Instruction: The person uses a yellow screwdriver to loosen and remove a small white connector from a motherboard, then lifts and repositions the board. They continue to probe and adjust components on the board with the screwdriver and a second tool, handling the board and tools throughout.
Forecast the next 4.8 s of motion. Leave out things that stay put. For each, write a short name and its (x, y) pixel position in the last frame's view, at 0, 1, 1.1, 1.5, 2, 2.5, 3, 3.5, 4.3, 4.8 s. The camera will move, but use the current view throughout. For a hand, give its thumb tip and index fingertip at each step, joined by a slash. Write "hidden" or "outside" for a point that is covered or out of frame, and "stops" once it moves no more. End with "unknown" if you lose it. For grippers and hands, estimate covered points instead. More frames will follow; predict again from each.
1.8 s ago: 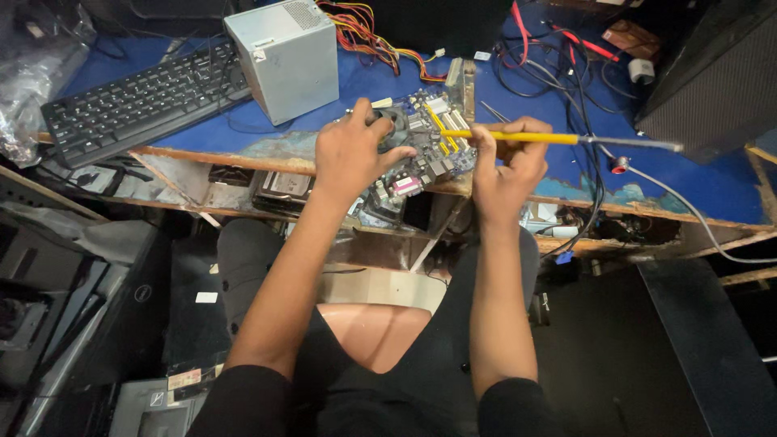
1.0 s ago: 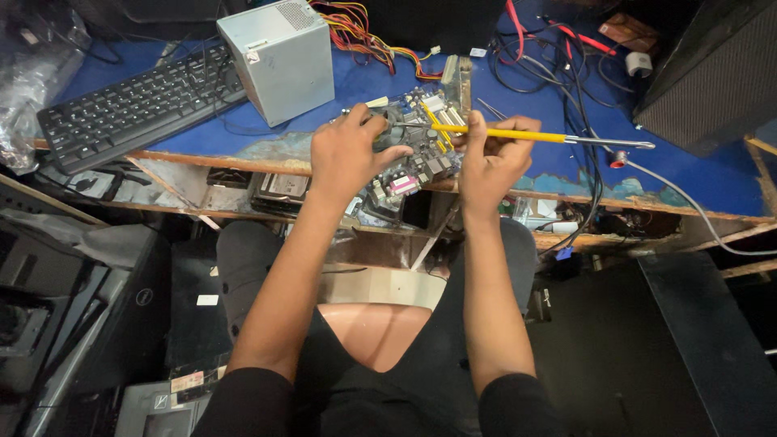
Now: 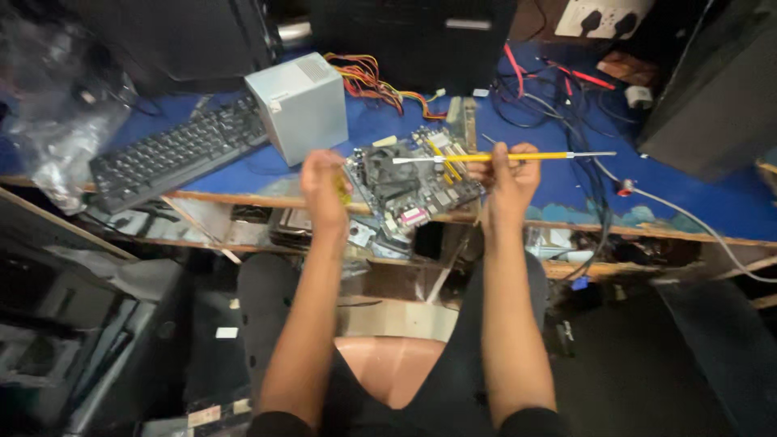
yellow-sleeved screwdriver shaft: (510, 157) (472, 161) (472, 160) (463, 166) (463, 168) (458, 172) (448, 159) (454, 169) (480, 148) (462, 122)
translucent yellow screwdriver handle: (341, 187) (314, 167) (313, 166) (302, 164) (319, 166) (348, 169) (327, 156) (338, 160) (390, 147) (391, 52)
left hand: (322, 149)/(338, 155) (266, 165)/(288, 154) (264, 167)/(285, 153) (254, 170)/(273, 156) (270, 171)/(290, 159) (304, 168)/(322, 157) (279, 159)/(299, 147) (285, 158)/(309, 152) (360, 160)/(381, 136) (357, 27)/outside
right hand: (500, 141)/(513, 145) (468, 150)/(478, 153) (467, 150)/(478, 155) (459, 155)/(467, 162) (456, 157)/(467, 163) (446, 163)/(455, 168) (452, 160)/(442, 155) (449, 167)/(451, 163) (489, 150)/(486, 161) (481, 149)/(501, 157)

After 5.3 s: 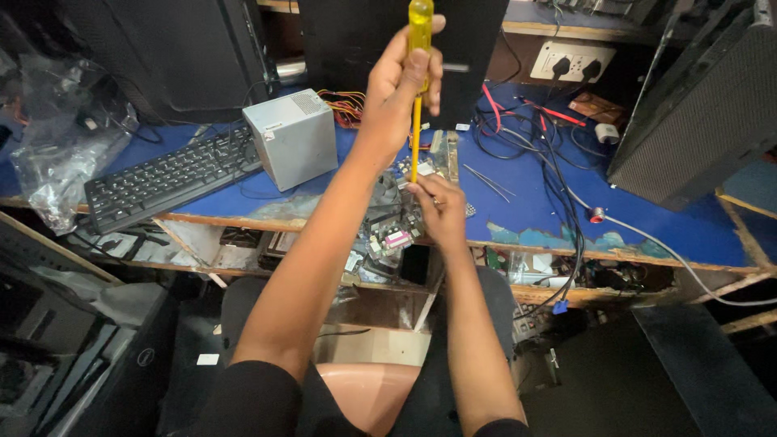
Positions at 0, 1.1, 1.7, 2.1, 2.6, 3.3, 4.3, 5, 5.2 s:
yellow-sleeved screwdriver shaft: (415, 137) (411, 140) (416, 135) (412, 162) (411, 137) (412, 142) (416, 137) (413, 139) (407, 139)
translucent yellow screwdriver handle: (419, 42) (420, 51) (432, 48) (448, 31) (437, 74) (440, 40) (440, 44) (436, 46) (422, 47)
left hand: (420, 54)/(441, 26) (408, 132)/(421, 129) (410, 154)/(421, 148) (410, 158)/(420, 149) (411, 162)/(420, 161) (409, 169)/(413, 160) (412, 187)/(411, 172) (408, 187)/(406, 181) (410, 190)/(403, 178)
right hand: (413, 185)/(412, 174) (403, 188)/(407, 179) (408, 183)/(422, 177) (409, 30)/outside outside/(458, 24) (408, 105)/(411, 100) (412, 156)/(414, 134) (405, 157)/(400, 135) (403, 156)/(400, 140)

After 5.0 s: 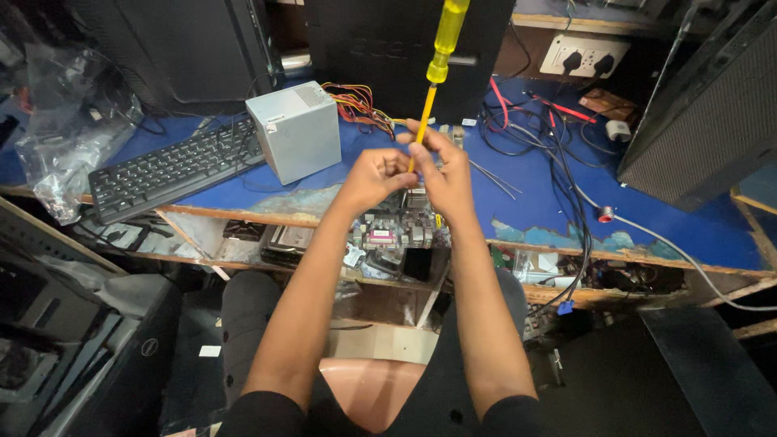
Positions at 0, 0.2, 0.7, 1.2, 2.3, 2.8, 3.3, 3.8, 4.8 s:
translucent yellow screwdriver handle: (447, 36) (433, 38) (448, 29) (444, 29) (416, 31) (437, 34) (426, 29) (427, 28) (437, 33)

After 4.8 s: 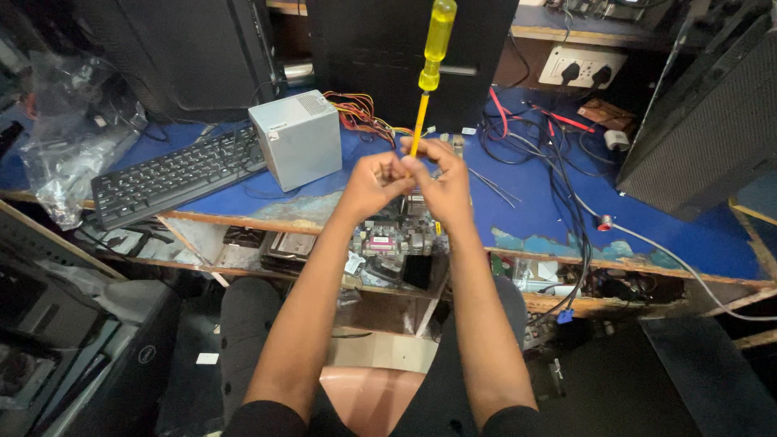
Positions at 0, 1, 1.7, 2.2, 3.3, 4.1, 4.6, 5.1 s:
right hand: (408, 161)/(406, 143) (404, 158)/(405, 137) (416, 155)/(414, 129) (399, 162)/(405, 138) stops

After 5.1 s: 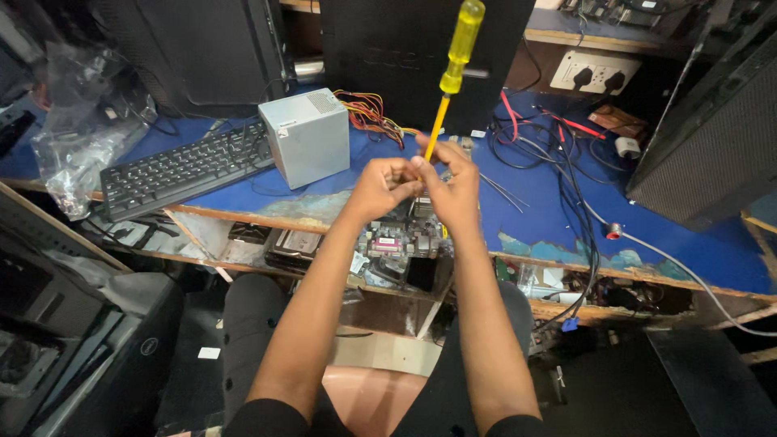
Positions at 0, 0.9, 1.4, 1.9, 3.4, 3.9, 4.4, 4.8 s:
yellow-sleeved screwdriver shaft: (433, 140) (429, 138) (428, 139) (425, 140) (422, 135) (483, 135) (503, 139) (509, 140)
translucent yellow screwdriver handle: (463, 46) (451, 49) (451, 48) (446, 49) (435, 40) (568, 37) (608, 52) (619, 63)
left hand: (420, 184)/(422, 178) (426, 184)/(415, 177) (423, 188)/(417, 179) (420, 186)/(422, 175) (426, 179)/(410, 178) (422, 209)/(430, 179) (438, 200)/(405, 174) (429, 207)/(420, 190)
right hand: (417, 160)/(420, 140) (417, 161)/(421, 145) (420, 162)/(422, 145) (414, 165)/(413, 144) (417, 163)/(413, 145) (469, 145)/(469, 130) (487, 146)/(488, 129) (490, 148)/(492, 131)

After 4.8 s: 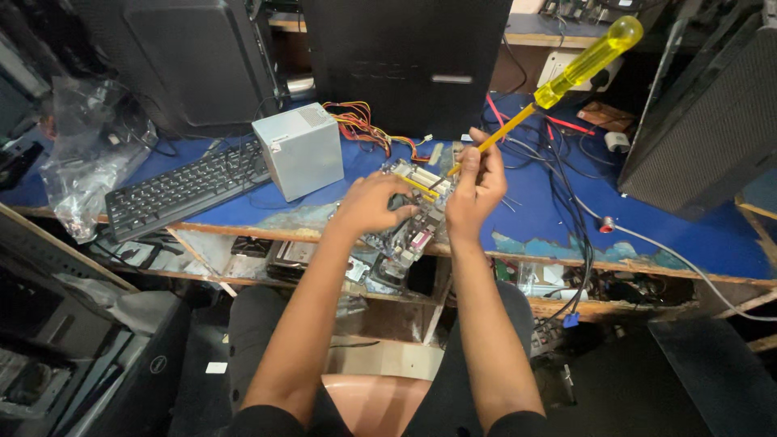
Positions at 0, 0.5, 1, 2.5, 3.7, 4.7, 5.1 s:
yellow-sleeved screwdriver shaft: (489, 142) (469, 140) (432, 152) (415, 153) (408, 154) (414, 162) (421, 158)
translucent yellow screwdriver handle: (588, 62) (540, 39) (467, 52) (432, 51) (417, 54) (438, 69) (444, 67)
left hand: (419, 212)/(410, 195) (418, 187)/(410, 179) (411, 158)/(423, 168) (403, 182)/(418, 178) (403, 181)/(416, 180) (403, 180)/(407, 198) (414, 192)/(427, 187)
right hand: (472, 150)/(473, 134) (455, 153)/(453, 138) (422, 169)/(418, 156) (411, 165)/(411, 142) (408, 169)/(400, 161) (405, 160)/(413, 158) (411, 162)/(419, 162)

